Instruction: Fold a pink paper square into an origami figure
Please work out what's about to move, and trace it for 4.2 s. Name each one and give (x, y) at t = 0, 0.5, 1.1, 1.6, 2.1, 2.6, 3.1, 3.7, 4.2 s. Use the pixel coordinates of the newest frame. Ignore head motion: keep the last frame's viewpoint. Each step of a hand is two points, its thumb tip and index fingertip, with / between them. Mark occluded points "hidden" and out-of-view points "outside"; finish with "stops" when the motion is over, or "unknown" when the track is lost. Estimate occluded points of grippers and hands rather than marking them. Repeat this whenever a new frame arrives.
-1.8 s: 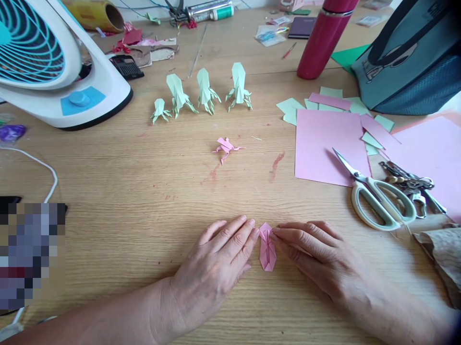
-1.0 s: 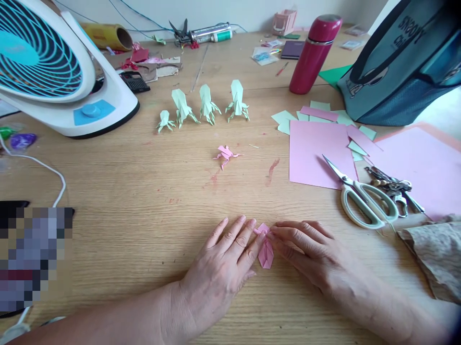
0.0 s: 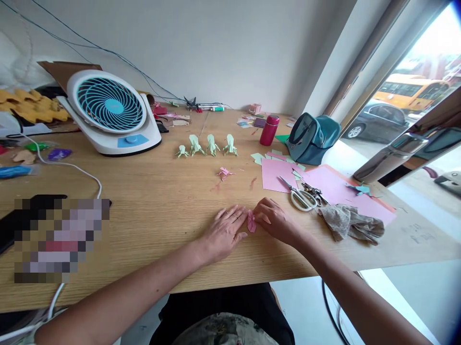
partly folded pink origami paper: (251, 221) (246, 214) (257, 182) (252, 186) (253, 192) stops
left hand: (246, 232)/(250, 213) (249, 211)/(248, 216) (265, 184)/(258, 185) (261, 182)/(253, 190) (258, 182)/(256, 189) (259, 184)/(255, 189) (259, 184)/(255, 194) (259, 190)/(256, 197) (260, 194)/(257, 198)
right hand: (256, 216)/(253, 218) (253, 211)/(252, 215) (260, 179)/(259, 183) (257, 182)/(257, 185) (256, 189)/(257, 191) (255, 190)/(256, 191) (257, 188)/(257, 189) (258, 186)/(259, 190) (260, 190)/(259, 193)

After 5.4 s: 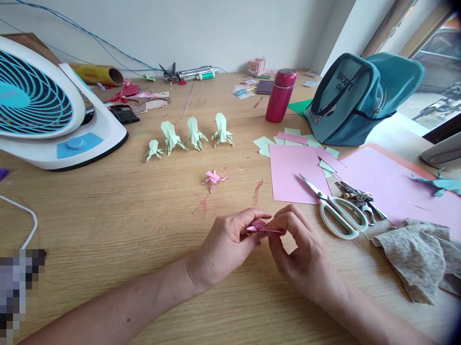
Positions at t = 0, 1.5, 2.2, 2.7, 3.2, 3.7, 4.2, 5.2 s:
partly folded pink origami paper: (259, 227) (260, 226) (260, 225) (258, 226) (257, 229) (259, 234) (263, 244) (265, 248)
left hand: (270, 234)/(278, 224) (272, 232)/(267, 234) (270, 230)/(272, 229) (259, 225)/(271, 227) (260, 226)/(271, 232) (268, 236)/(272, 239) (269, 243)/(276, 246) (266, 243)/(272, 251)
right hand: (272, 234)/(268, 237) (272, 229)/(269, 236) (274, 228)/(267, 231) (269, 223)/(269, 230) (266, 227)/(269, 233) (268, 233)/(270, 240) (272, 239)/(276, 249) (269, 249)/(274, 251)

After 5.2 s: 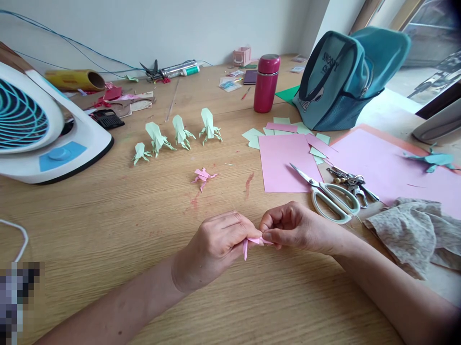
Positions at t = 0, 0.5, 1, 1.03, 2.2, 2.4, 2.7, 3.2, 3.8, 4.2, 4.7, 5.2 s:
partly folded pink origami paper: (254, 241) (252, 241) (248, 236) (248, 235) (251, 243) (252, 243) (252, 244) (249, 236) (244, 227) (243, 232) (244, 236) (247, 238)
left hand: (254, 237)/(261, 245) (255, 237)/(261, 243) (255, 234)/(257, 238) (255, 234)/(257, 239) (256, 239)/(262, 246) (257, 240)/(263, 245) (258, 241)/(265, 247) (252, 233)/(261, 242) (252, 227)/(254, 231) (247, 230)/(255, 230) (251, 234)/(256, 236) (251, 236)/(259, 238)
right hand: (258, 243)/(264, 243) (258, 241)/(265, 242) (261, 232)/(263, 241) (261, 233)/(263, 241) (262, 242)/(269, 248) (259, 243)/(270, 249) (260, 248)/(271, 251) (259, 237)/(266, 245) (261, 228)/(259, 229) (252, 233)/(257, 232) (252, 234)/(259, 238) (250, 236)/(259, 238)

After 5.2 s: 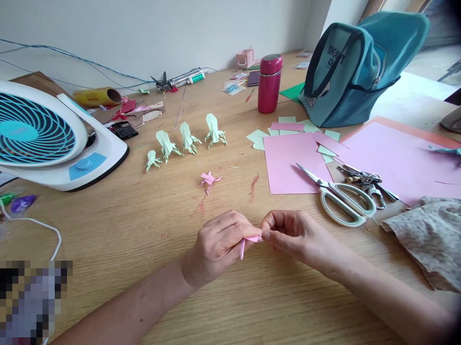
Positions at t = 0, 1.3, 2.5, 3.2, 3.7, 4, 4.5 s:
partly folded pink origami paper: (251, 241) (248, 234) (244, 232) (247, 236) (247, 232) (240, 236) (241, 234)
left hand: (255, 239)/(262, 241) (262, 236)/(263, 237) (261, 234)/(261, 237) (260, 235)/(262, 238) (264, 236)/(265, 235) (260, 234)/(262, 240) (261, 233)/(264, 236)

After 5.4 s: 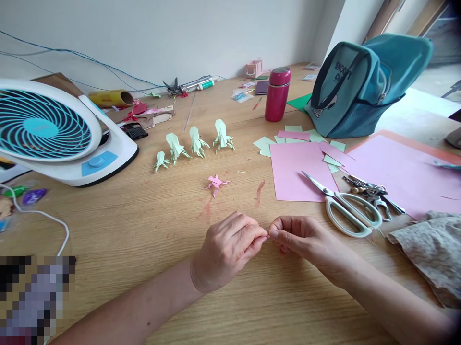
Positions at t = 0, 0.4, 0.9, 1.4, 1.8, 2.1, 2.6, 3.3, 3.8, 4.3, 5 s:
partly folded pink origami paper: (264, 237) (262, 233) (256, 236) (248, 248) (246, 240) (243, 229) (253, 235) (263, 230) (264, 226) (264, 231) (265, 230)
left hand: (262, 235)/(264, 241) (258, 230)/(260, 239) (256, 232)/(259, 241) (257, 234)/(258, 245) (259, 233)/(259, 243) (260, 226)/(255, 233) (270, 234)/(268, 236) (267, 226)/(259, 215) (266, 227)/(259, 234) (265, 234)/(263, 239) (264, 233)/(261, 238)
right hand: (261, 234)/(273, 245) (265, 227)/(273, 237) (266, 234)/(267, 239) (272, 236)/(268, 245) (273, 232)/(269, 241) (266, 230)/(264, 234) (256, 242)/(261, 252) (264, 233)/(272, 238) (266, 229)/(265, 234) (269, 231)/(269, 232) (271, 230)/(273, 230)

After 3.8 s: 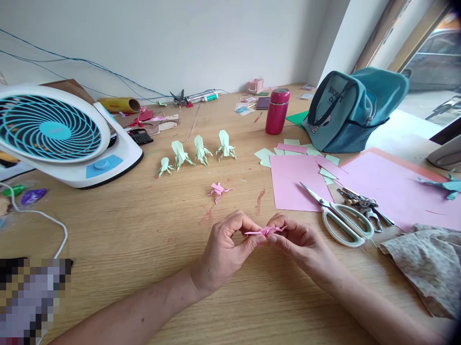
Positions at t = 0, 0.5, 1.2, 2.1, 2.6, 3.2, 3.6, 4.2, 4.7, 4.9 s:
partly folded pink origami paper: (266, 232) (266, 237) (267, 236) (255, 246) (258, 234) (257, 237) (256, 236) (255, 236) (253, 234) (249, 230)
left hand: (267, 233)/(261, 240) (267, 240)/(264, 244) (266, 239)/(262, 243) (257, 230)/(258, 235) (264, 235)/(264, 240) (263, 236)/(265, 243) (265, 236)/(265, 243) (264, 236)/(265, 243) (264, 235)/(262, 243) (259, 232)/(255, 241)
right hand: (268, 235)/(266, 240) (270, 236)/(270, 238) (272, 236)/(274, 236) (258, 252)/(261, 246) (271, 235)/(268, 237) (266, 239)/(270, 246) (264, 240)/(270, 245) (269, 238)/(273, 247) (267, 237)/(269, 246) (265, 238)/(262, 242)

